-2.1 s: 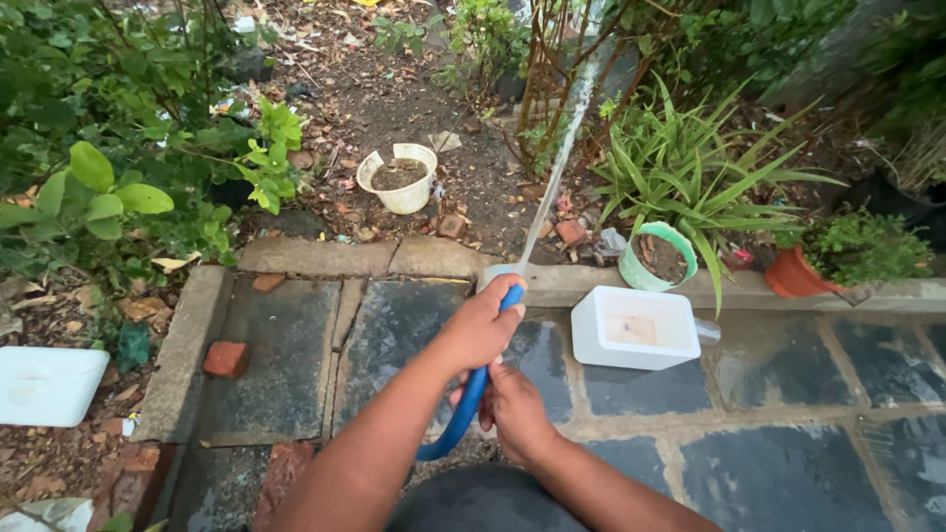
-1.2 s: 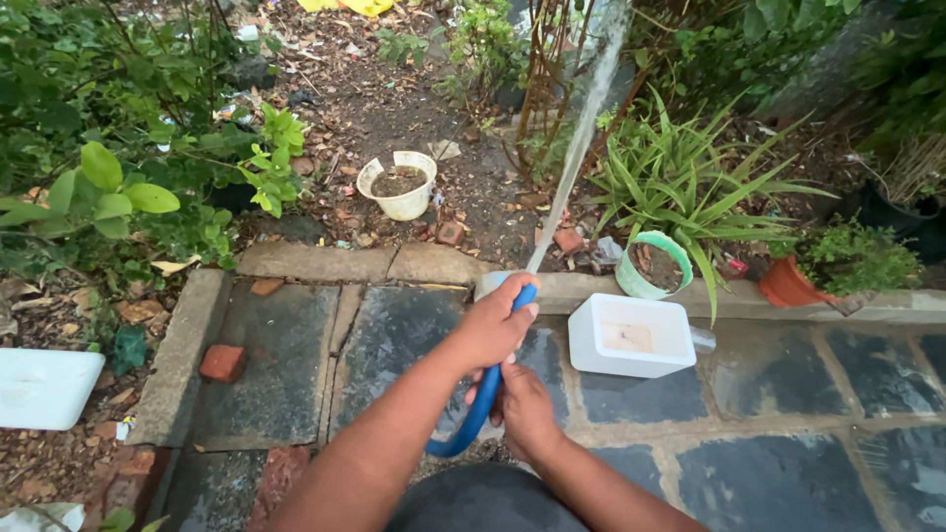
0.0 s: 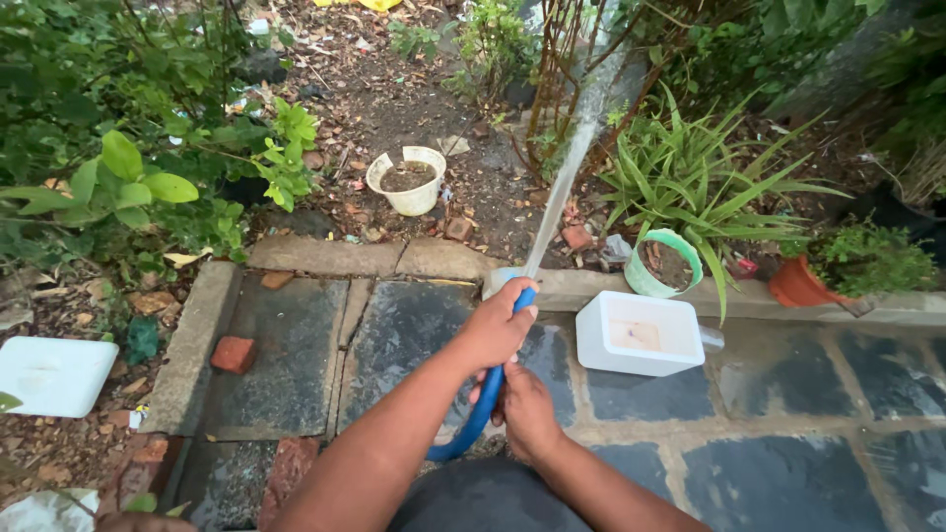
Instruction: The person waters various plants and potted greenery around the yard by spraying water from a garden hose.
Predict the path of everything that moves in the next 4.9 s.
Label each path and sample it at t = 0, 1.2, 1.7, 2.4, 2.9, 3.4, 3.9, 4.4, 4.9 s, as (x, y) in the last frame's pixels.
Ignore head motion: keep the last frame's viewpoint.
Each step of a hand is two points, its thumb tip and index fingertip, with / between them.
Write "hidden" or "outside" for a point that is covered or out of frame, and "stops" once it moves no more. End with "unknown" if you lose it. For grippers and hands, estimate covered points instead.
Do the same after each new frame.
blue garden hose: (485, 405) (482, 425) (480, 423) (480, 417) (513, 333) (434, 354) (392, 385) (432, 361) (423, 368)
left hand: (533, 311)/(533, 287) (536, 335)/(535, 311) (534, 342)/(533, 319) (530, 330)/(528, 306) (460, 380)/(474, 387) (438, 426)/(421, 450) (432, 414)/(449, 423) (454, 382)/(478, 398) (441, 377)/(467, 391)
right hand: (514, 360)/(484, 375) (510, 379)/(478, 397) (508, 382)/(475, 399) (508, 372)/(479, 390) (546, 272)/(512, 294) (399, 228)/(391, 214) (288, 313)/(267, 305) (361, 312)/(351, 309) (351, 327)/(341, 324)

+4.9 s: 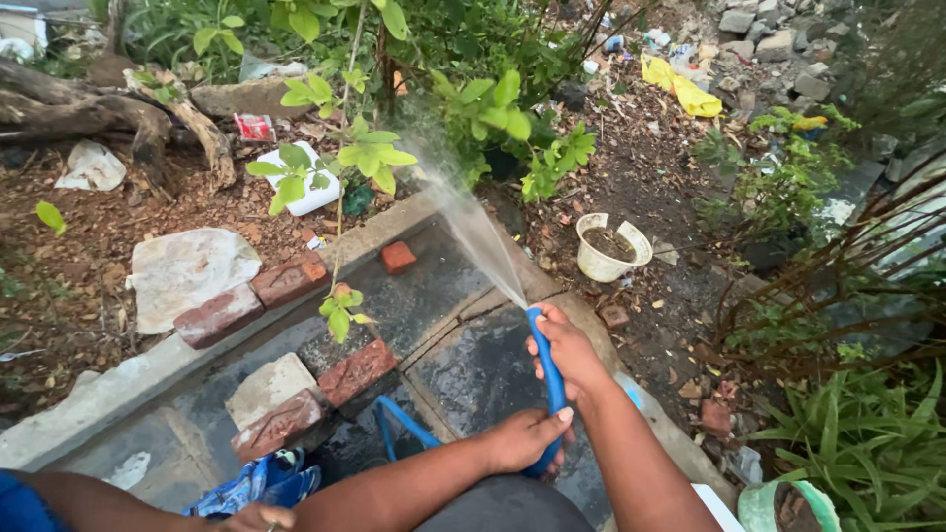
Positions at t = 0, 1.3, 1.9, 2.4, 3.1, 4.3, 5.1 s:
blue garden hose: (556, 393) (545, 397) (536, 391) (524, 386) (514, 369) (508, 369) (503, 371)
left hand: (564, 413)/(566, 442) (560, 429)/(553, 448) (549, 425)/(541, 446) (538, 418)/(531, 441) (528, 397)/(524, 422) (525, 399)/(518, 422) (511, 400)/(499, 425)
right hand: (537, 319)/(529, 310) (533, 323)/(525, 311) (527, 318)/(516, 304) (511, 314)/(502, 303) (494, 300)/(484, 290) (493, 301)/(484, 292) (509, 301)/(503, 295)

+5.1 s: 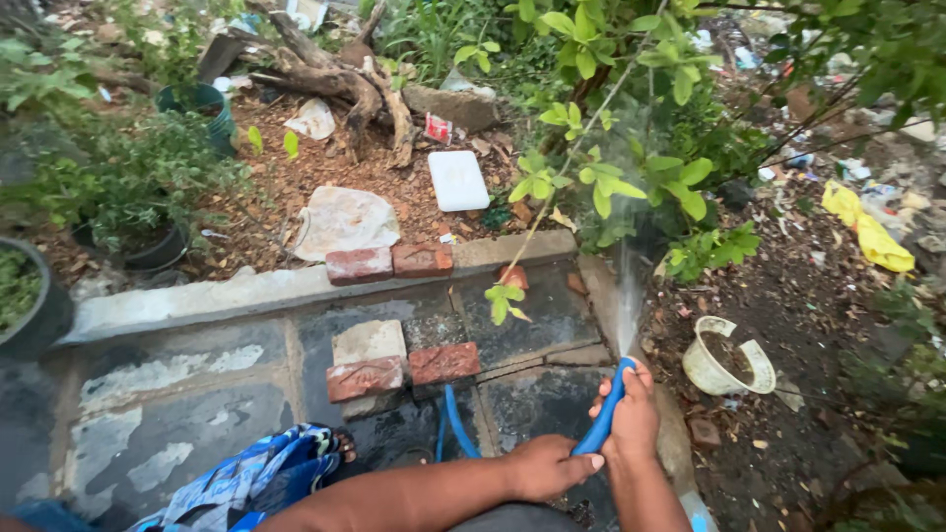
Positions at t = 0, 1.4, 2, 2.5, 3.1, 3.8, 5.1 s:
blue garden hose: (597, 433) (583, 416) (585, 417) (586, 424) (584, 425) (601, 430) (603, 432)
left hand: (599, 464)/(573, 482) (585, 448)/(564, 458) (587, 450)/(575, 462) (590, 452)/(577, 469) (590, 448)/(577, 466) (605, 454)/(592, 474) (591, 448)/(586, 472)
right hand: (629, 370)/(624, 362) (617, 348)/(611, 340) (615, 347)/(611, 337) (607, 359)/(602, 354) (605, 358)/(602, 353) (623, 363)/(619, 357) (640, 375)/(634, 366)

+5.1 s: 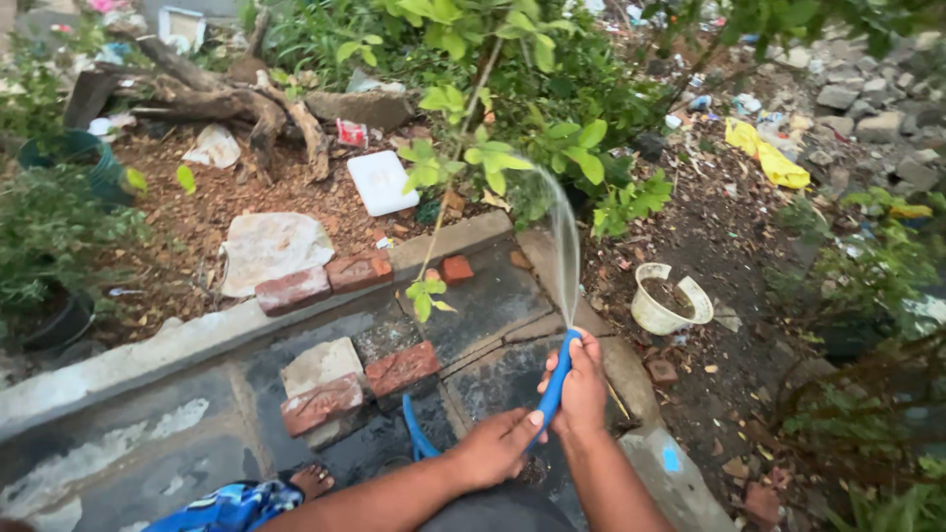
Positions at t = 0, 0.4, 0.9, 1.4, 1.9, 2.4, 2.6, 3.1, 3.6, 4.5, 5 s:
blue garden hose: (550, 402) (599, 413) (690, 469) (738, 510) (703, 495) (639, 452) (633, 418) (669, 430) (693, 424) (675, 419) (673, 420)
left hand: (540, 419)/(540, 443) (592, 434)/(587, 457) (684, 493)/(675, 513) outside/(639, 524) (513, 459)/(507, 446) (565, 519)/(538, 490) (620, 459)/(596, 472) (657, 462)/(651, 492) (686, 448)/(686, 477) (668, 442)/(667, 474) (667, 443)/(666, 475)
right hand: (576, 340)/(569, 332) (630, 354)/(622, 344) (723, 408)/(714, 394) (860, 422)/(843, 414) (839, 369)/(826, 360) (732, 299)/(719, 293) (679, 288)/(667, 280) (690, 333)/(678, 324) (707, 343)/(697, 333) (691, 344)/(680, 338) (687, 346)/(677, 339)

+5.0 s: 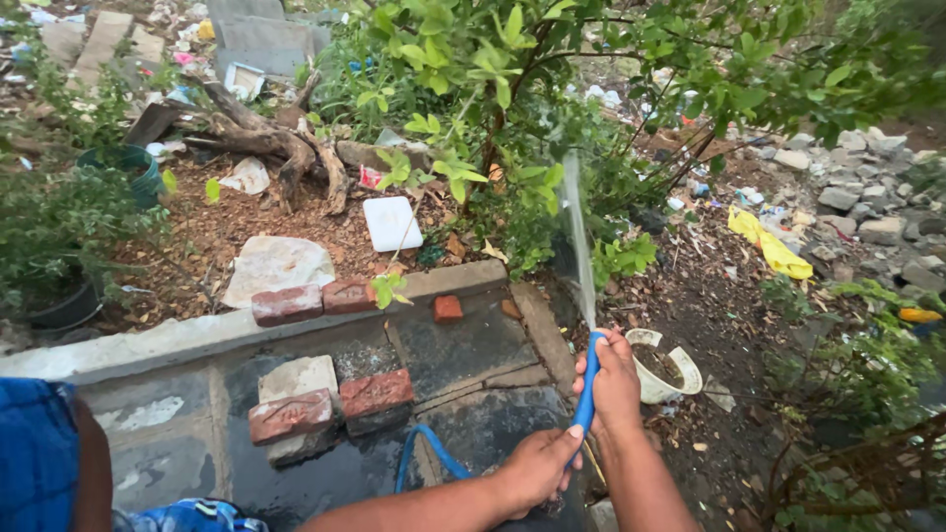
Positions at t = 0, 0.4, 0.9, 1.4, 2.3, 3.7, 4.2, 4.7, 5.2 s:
blue garden hose: (585, 409) (585, 405) (591, 407) (586, 411) (574, 417) (573, 424) (568, 433) (568, 438) (604, 444)
left hand: (577, 430)/(576, 465) (578, 429)/(575, 462) (581, 425)/(582, 460) (578, 430)/(578, 464) (564, 436)/(563, 469) (561, 436)/(562, 474) (557, 437)/(560, 477) (557, 447)/(558, 485) (586, 461)/(589, 485)
right hand: (601, 339)/(594, 334) (603, 337)/(596, 333) (613, 336)/(603, 330) (607, 340)/(601, 333) (602, 347)/(595, 338) (598, 353)/(592, 345) (598, 354)/(591, 345) (596, 364)/(590, 358) (654, 367)/(647, 357)

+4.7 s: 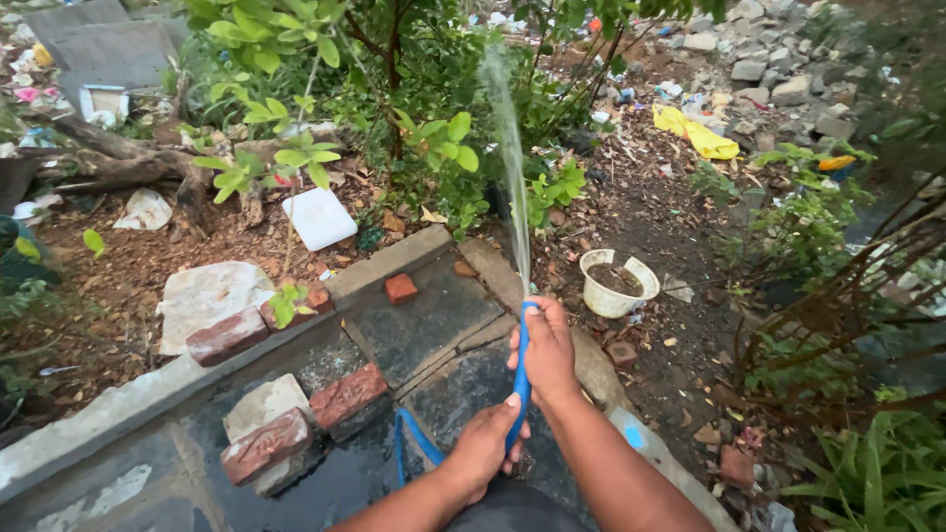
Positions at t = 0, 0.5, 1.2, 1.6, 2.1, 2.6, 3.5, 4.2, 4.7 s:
blue garden hose: (522, 387) (550, 386) (587, 396) (589, 404) (591, 403) (587, 399) (583, 393) (582, 397) (533, 388)
left hand: (513, 399)/(524, 433) (539, 405)/(549, 425) (558, 420)/(549, 436) (561, 432)/(549, 447) (562, 433)/(546, 448) (559, 431)/(541, 445) (553, 427)/(534, 441) (552, 433)/(539, 447) (504, 428)/(498, 453)
right hand: (530, 310)/(524, 305) (578, 299)/(570, 291) (645, 291)/(640, 281) (633, 313)/(628, 307) (632, 314)/(627, 309) (626, 312)/(619, 307) (624, 308)/(617, 302) (619, 313)/(611, 308) (558, 306)/(554, 303)

